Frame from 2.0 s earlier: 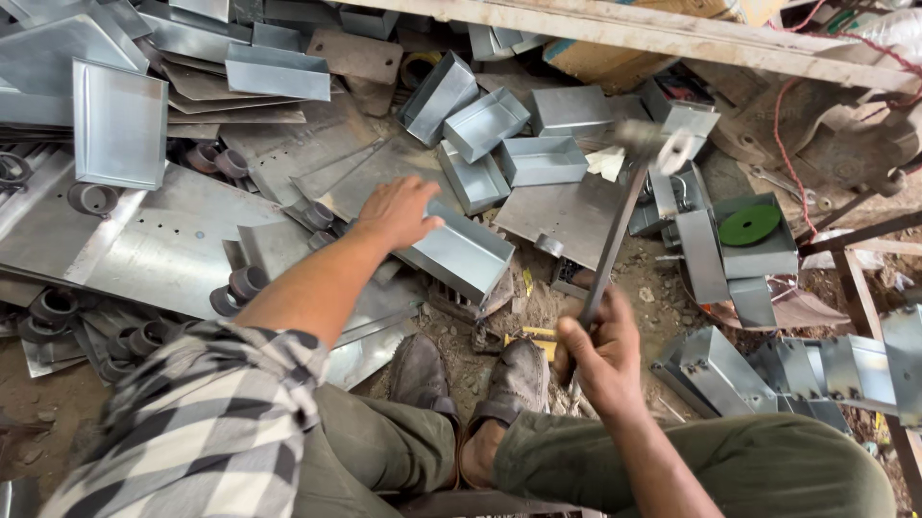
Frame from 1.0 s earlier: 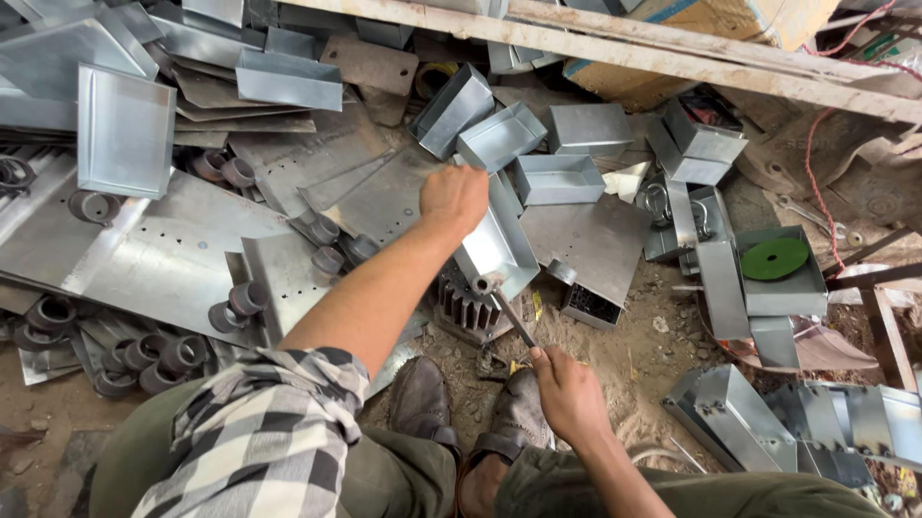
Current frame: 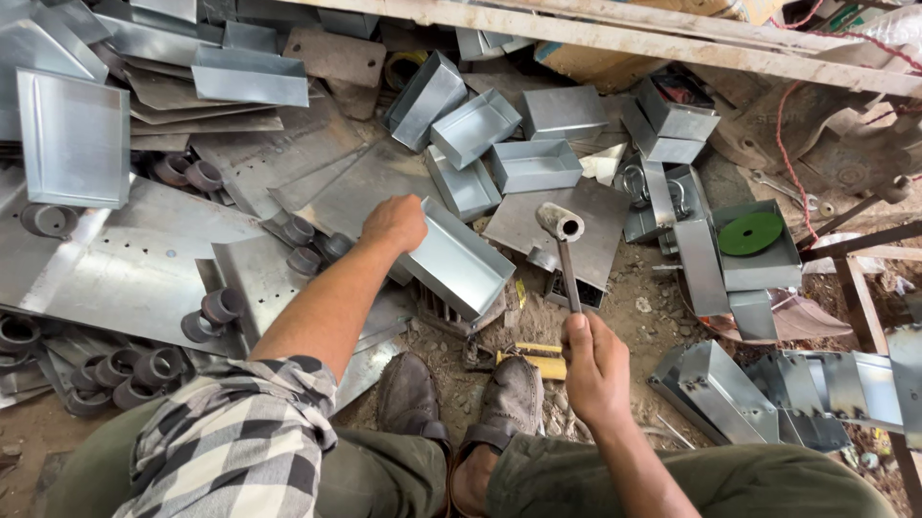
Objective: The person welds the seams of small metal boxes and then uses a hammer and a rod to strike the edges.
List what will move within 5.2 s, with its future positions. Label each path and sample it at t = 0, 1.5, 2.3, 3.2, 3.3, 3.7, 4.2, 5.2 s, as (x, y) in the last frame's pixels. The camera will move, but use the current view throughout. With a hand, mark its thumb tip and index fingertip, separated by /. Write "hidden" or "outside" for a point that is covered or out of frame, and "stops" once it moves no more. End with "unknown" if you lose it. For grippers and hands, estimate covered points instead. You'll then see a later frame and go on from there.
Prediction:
rectangular sheet metal box: (452, 260) (490, 245) (488, 253) (483, 252) (484, 253) (479, 252) (485, 242) (502, 287)
hammer with pipe head and rod handle: (572, 295) (588, 293) (608, 290) (635, 294) (595, 306) (582, 326) (589, 317) (580, 317)
left hand: (415, 221)/(412, 223) (458, 211)/(467, 186) (454, 222)/(459, 200) (452, 224)/(460, 203) (452, 223)/(459, 202) (451, 224)/(457, 204) (454, 225)/(469, 200) (492, 243)/(513, 242)
right hand: (578, 317)/(568, 346) (588, 318)/(575, 352) (610, 318)/(595, 361) (637, 330)/(613, 364) (597, 320)/(583, 361) (588, 328)/(578, 368) (594, 326)/(585, 369) (583, 326)/(565, 353)

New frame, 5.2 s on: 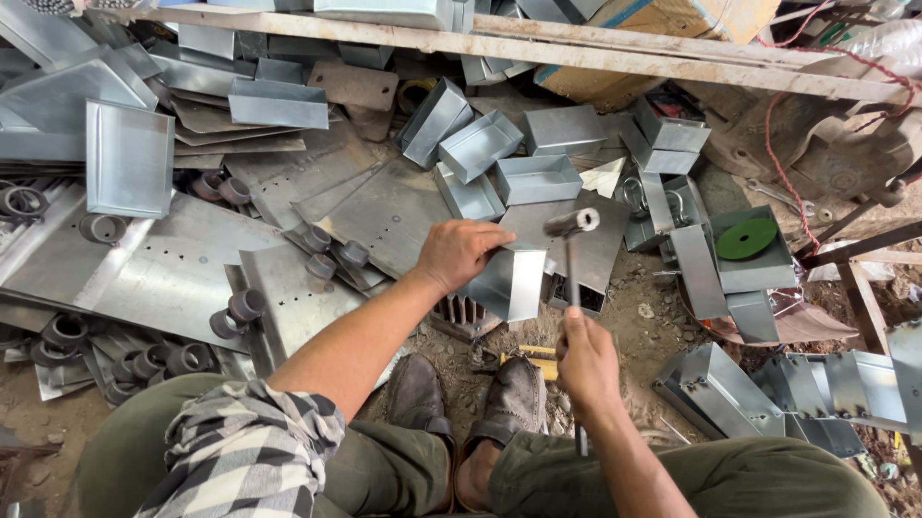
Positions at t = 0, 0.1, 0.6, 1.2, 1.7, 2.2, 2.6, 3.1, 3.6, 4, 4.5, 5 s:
rectangular sheet metal box: (503, 281) (505, 278) (509, 291) (465, 235) (463, 234) (462, 241) (463, 234) (469, 239) (469, 241) (461, 241) (500, 228) (500, 233)
hammer with pipe head and rod handle: (573, 305) (592, 293) (611, 294) (568, 289) (546, 290) (533, 305) (547, 292) (576, 296) (560, 305) (532, 324) (511, 332) (504, 318)
left hand: (494, 240)/(513, 239) (494, 245)/(512, 240) (509, 261)/(524, 261) (450, 244)/(484, 228) (450, 249)/(483, 229) (453, 252)/(484, 229) (449, 251)/(481, 229) (478, 216)/(485, 213) (481, 231)/(484, 199) (420, 215)/(414, 195) (471, 197)/(486, 167) (476, 216)/(504, 190)
right hand: (575, 313)/(559, 338) (592, 304)/(578, 335) (613, 302)/(597, 330) (571, 308)/(557, 338) (549, 298)/(544, 335) (540, 319)/(538, 349) (554, 307)/(550, 339) (577, 304)/(565, 339) (565, 315)/(559, 353) (539, 332)/(537, 364) (518, 338)/(520, 367) (512, 325)/(512, 356)

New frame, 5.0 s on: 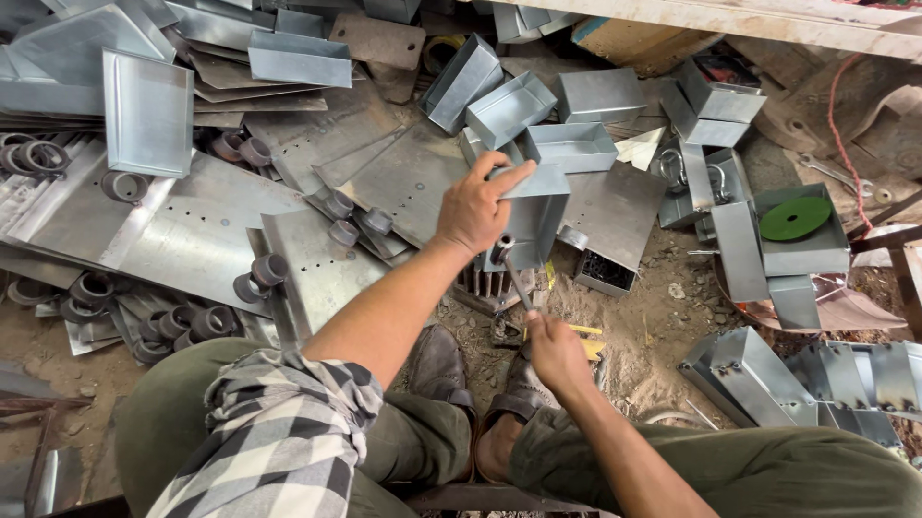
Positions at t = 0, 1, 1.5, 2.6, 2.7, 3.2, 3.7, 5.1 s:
rectangular sheet metal box: (524, 213) (526, 213) (527, 211) (487, 226) (478, 222) (516, 197) (520, 195) (498, 232)
hammer with pipe head and rod handle: (526, 302) (541, 294) (526, 311) (575, 286) (575, 287) (606, 267) (565, 262) (561, 345)
left hand: (499, 194)/(530, 167) (515, 201)/(526, 157) (519, 206)/(527, 156) (490, 235)/(492, 206) (499, 267)/(497, 249) (519, 204)/(509, 197) (528, 221)/(509, 222) (524, 204)/(525, 201)
right hand: (534, 310)/(533, 341) (550, 308)/(549, 330) (532, 321)/(536, 339) (577, 296)/(565, 328) (577, 300)/(564, 330) (605, 287)/(588, 318) (570, 275)/(567, 317) (551, 347)/(552, 349)

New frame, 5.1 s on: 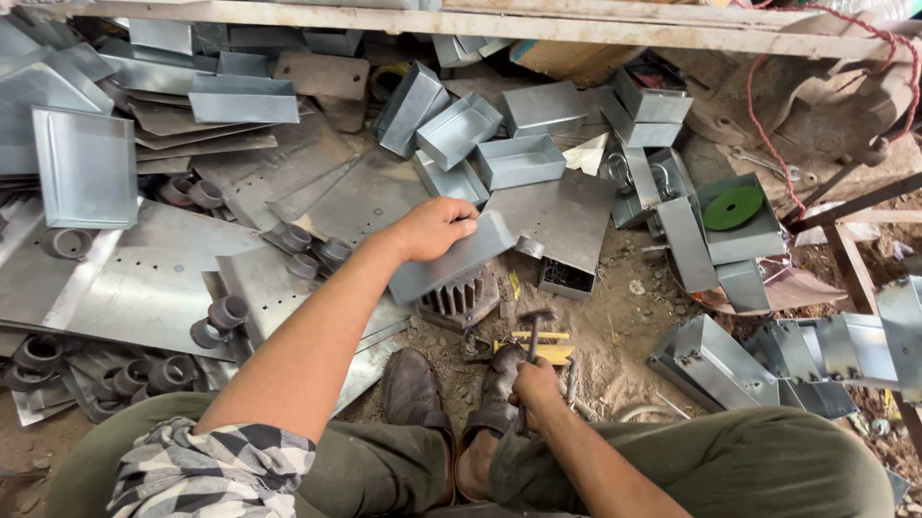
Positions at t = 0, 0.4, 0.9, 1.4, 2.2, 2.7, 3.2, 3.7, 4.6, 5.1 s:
rectangular sheet metal box: (454, 256) (427, 260) (439, 249) (426, 270) (426, 270) (426, 270) (401, 263) (428, 282) (420, 279) (420, 278)
hammer with pipe head and rod handle: (530, 360) (516, 386) stops
yellow and black welding electrode holder: hidden hidden hidden hidden (870, 473) (883, 367) (555, 307) (557, 331) (566, 346) (563, 343)
right hand: (521, 363)/(522, 364) (623, 329)/(603, 291) outside outside (709, 443)/(722, 435) (876, 366)/(874, 344) (530, 311)/(555, 294) (528, 337)/(554, 324) (538, 356)/(563, 336) (537, 352)/(560, 329)

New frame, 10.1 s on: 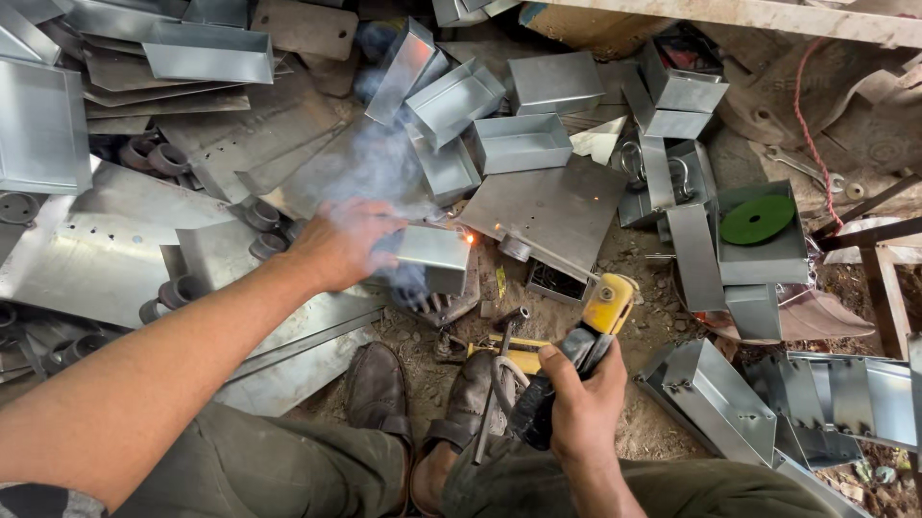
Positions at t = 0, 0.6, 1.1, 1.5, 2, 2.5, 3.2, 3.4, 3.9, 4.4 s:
yellow and black welding electrode holder: (581, 345) (558, 350) (554, 343) (558, 345) (561, 350) (562, 349) (557, 346) (555, 346) (550, 350) (557, 344)
right hand: (552, 350)/(574, 338) (526, 360)/(546, 342) (526, 350)/(546, 332) (530, 352)/(551, 334) (529, 355)/(550, 340) (533, 360)/(550, 344) (525, 354)/(545, 334) (523, 353)/(543, 337) (514, 367)/(542, 349) (525, 352)/(546, 329)

